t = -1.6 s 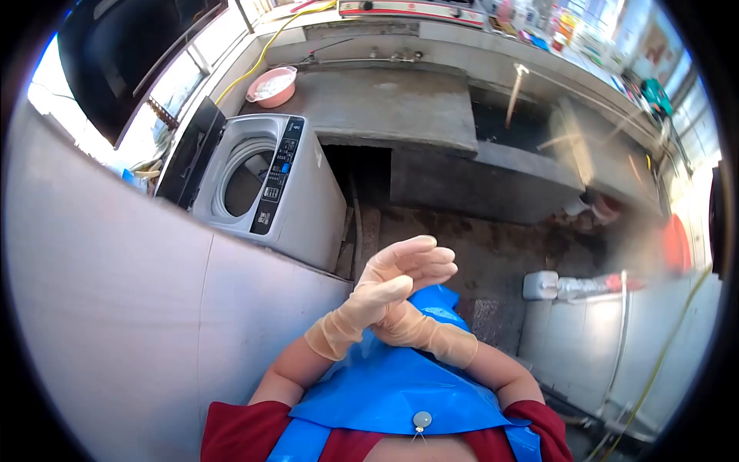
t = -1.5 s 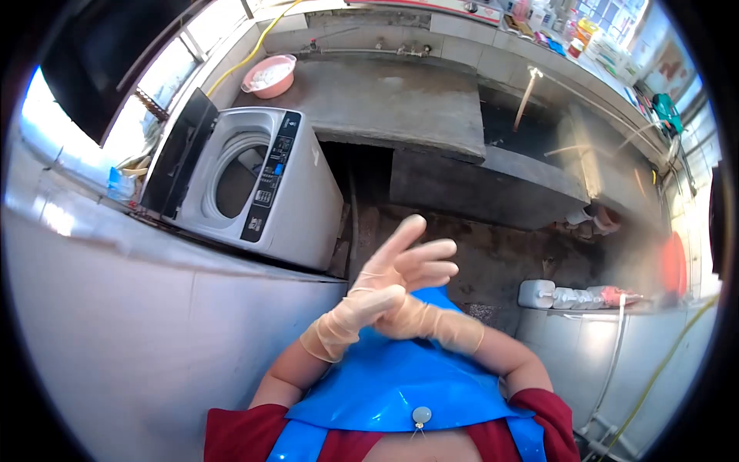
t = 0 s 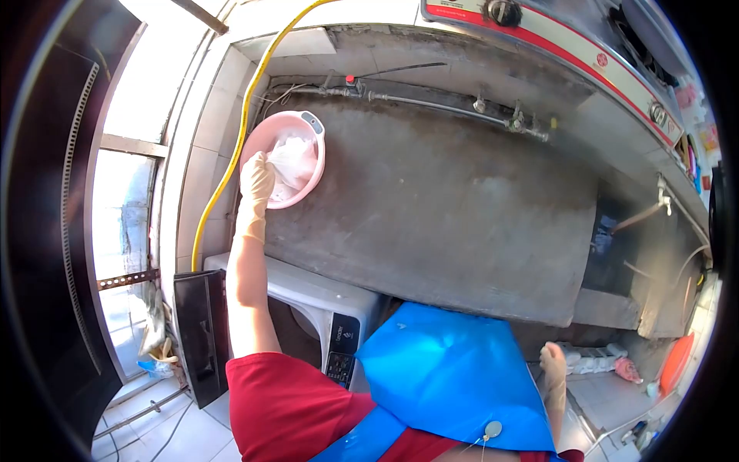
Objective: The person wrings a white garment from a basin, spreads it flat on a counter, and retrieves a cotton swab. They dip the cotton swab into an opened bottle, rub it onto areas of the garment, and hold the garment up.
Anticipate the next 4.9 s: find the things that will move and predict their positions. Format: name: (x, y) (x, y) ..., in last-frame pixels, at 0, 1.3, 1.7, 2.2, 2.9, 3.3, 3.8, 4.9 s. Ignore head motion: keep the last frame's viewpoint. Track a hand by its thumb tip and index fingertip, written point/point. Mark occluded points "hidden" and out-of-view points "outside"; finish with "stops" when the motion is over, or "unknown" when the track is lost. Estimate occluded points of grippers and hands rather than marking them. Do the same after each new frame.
white short-sleeved shirt: (292, 162) (217, 146) (215, 153) (248, 138) (255, 160) (261, 162) (262, 159) (262, 155)
left hand: (263, 163)/(266, 158) (170, 135)/(171, 137) (162, 152)/(158, 152) (244, 171)/(239, 169) (265, 174)/(259, 173) (266, 162)/(261, 162) (272, 164)/(263, 157) (263, 160)/(261, 159)
right hand: (544, 350)/(544, 345) (431, 206)/(434, 175) (263, 167)/(271, 144) (267, 136)/(262, 139) (279, 147)/(304, 149) (276, 161)/(281, 140) (257, 174)/(265, 161) (261, 161)/(266, 143)

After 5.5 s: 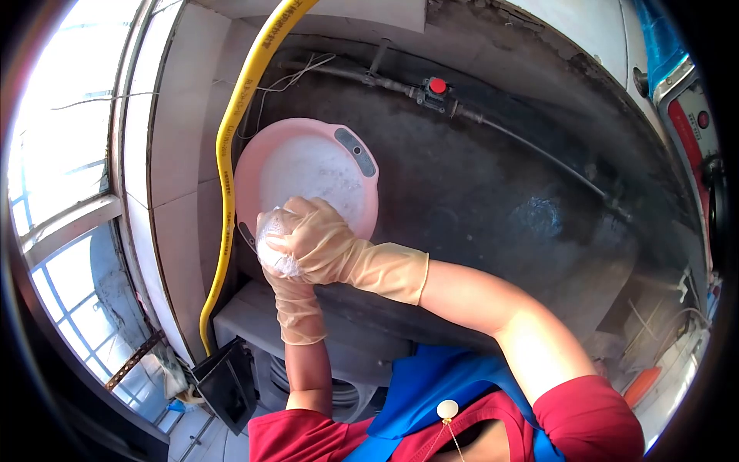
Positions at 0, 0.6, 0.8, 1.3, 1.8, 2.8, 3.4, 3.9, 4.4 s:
white short-sleeved shirt: (277, 244) (281, 250) (281, 251) (331, 271) (606, 362) (639, 434) hidden (619, 436) outside
left hand: (290, 229)/(277, 216) (305, 228)/(296, 220) (307, 226)/(297, 218) (341, 284)/(308, 251) (594, 383)/(603, 354) unknown
right hand: (282, 257)/(273, 245) (280, 261)/(280, 252) (281, 262)/(282, 255) (353, 279)/(342, 235) (621, 358)/(617, 345) unknown

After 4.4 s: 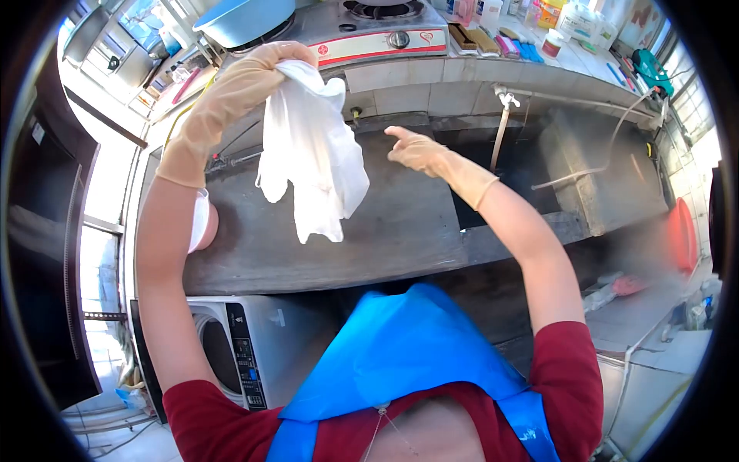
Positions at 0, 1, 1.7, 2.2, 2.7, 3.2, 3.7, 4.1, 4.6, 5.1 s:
white short-sleeved shirt: (312, 150) (315, 117) (313, 150) (350, 202) (352, 213) (351, 214) (353, 217) (349, 221) (347, 223) (343, 229)
left hand: (287, 76)/(311, 69) (198, 97)/(206, 84) (204, 122)/(215, 127) (295, 210)/(292, 211) (296, 261)/(296, 268) (278, 267)/(277, 268) (326, 286)/(321, 274) (310, 290)/(310, 281) stops
right hand: (389, 160)/(386, 135) (392, 2)/(393, 6) (381, 47)/(389, 56) (398, 173)/(401, 167) (417, 245)/(422, 240) (435, 232)/(438, 236) (419, 243)/(428, 234) (419, 258)/(422, 252) (427, 251)/(428, 244) (436, 238)/(445, 231)

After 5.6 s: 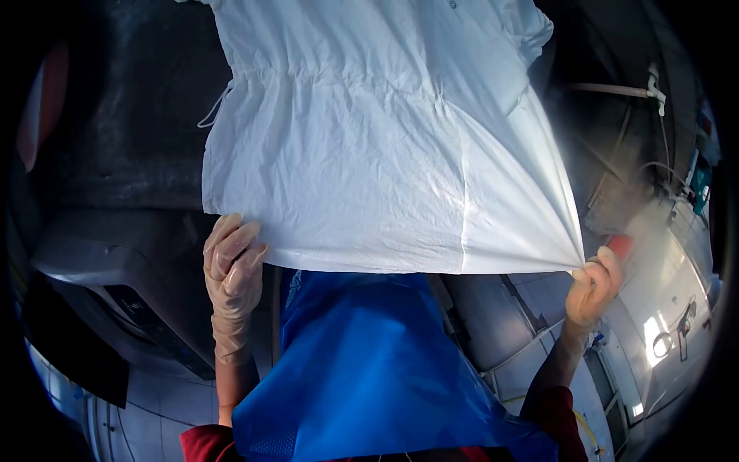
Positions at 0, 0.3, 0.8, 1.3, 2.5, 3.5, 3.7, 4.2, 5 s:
white short-sleeved shirt: (375, 104) (426, 61) (420, 6) (429, 14) (424, 52) (494, 46) hidden hidden hidden
left hand: (262, 246)/(259, 248) (166, 158)/(159, 146) (334, 150)/(338, 139) (320, 199)/(326, 193) (373, 144)/(421, 118) (303, 244)/(301, 150) unknown
right hand: (579, 264)/(589, 268) (651, 144)/(641, 140) (566, 106)/(571, 107) (505, 91)/(462, 76) (548, 171)/(549, 142) (614, 180)/(602, 145) unknown

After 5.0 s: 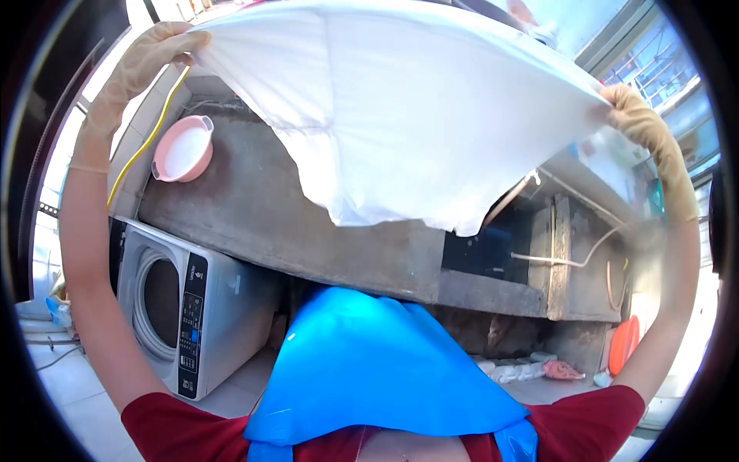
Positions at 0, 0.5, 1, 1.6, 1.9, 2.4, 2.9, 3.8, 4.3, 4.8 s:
white short-sleeved shirt: (398, 115) (377, 114) (267, 114) (314, 198) (339, 198) (347, 202) (340, 209) (336, 220) (345, 210) (346, 218)
left hand: (210, 38)/(207, 48) (196, 57)/(187, 63) (100, 161)/(95, 164) (317, 286)/(312, 286) (374, 282)/(373, 282) (405, 297)/(424, 275) (285, 233)/(261, 224) (246, 242)/(241, 237) (346, 207)/(351, 193) (388, 200)/(393, 187)
right hand: (593, 113)/(587, 113) (600, 119)/(598, 119) (403, 12)/(397, 12) (416, 159)/(410, 156) (431, 154)/(425, 151) (424, 192)/(429, 191) (401, 228)/(418, 227) (401, 254)/(413, 251) (416, 205)/(425, 205) (421, 199)/(427, 201)

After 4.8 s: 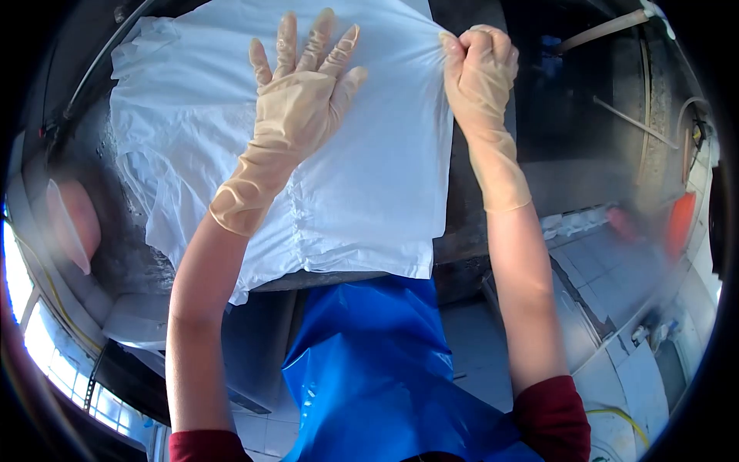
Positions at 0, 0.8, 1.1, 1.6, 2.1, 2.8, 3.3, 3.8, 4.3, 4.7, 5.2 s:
left hand: (355, 77)/(355, 35) (328, 50)/(327, 10) (365, 108)/(383, 59) (383, 143)/(388, 58) (401, 68)/(417, 56) (472, 157)/(455, 104) (438, 228)/(435, 177) (438, 256)/(439, 213) (433, 277)/(446, 239) (383, 208)/(348, 147) (378, 206)/(333, 88)
right hand: (443, 41)/(461, 42) (428, 141)/(460, 44) (413, 151)/(426, 51) (427, 147)/(426, 54) (456, 75)/(439, 56) (590, 158)/(547, 108) (539, 123)/(463, 92) (556, 61)/(485, 34) (575, 91)/(532, 66) (601, 178)/(584, 155) (585, 152)/(587, 133)

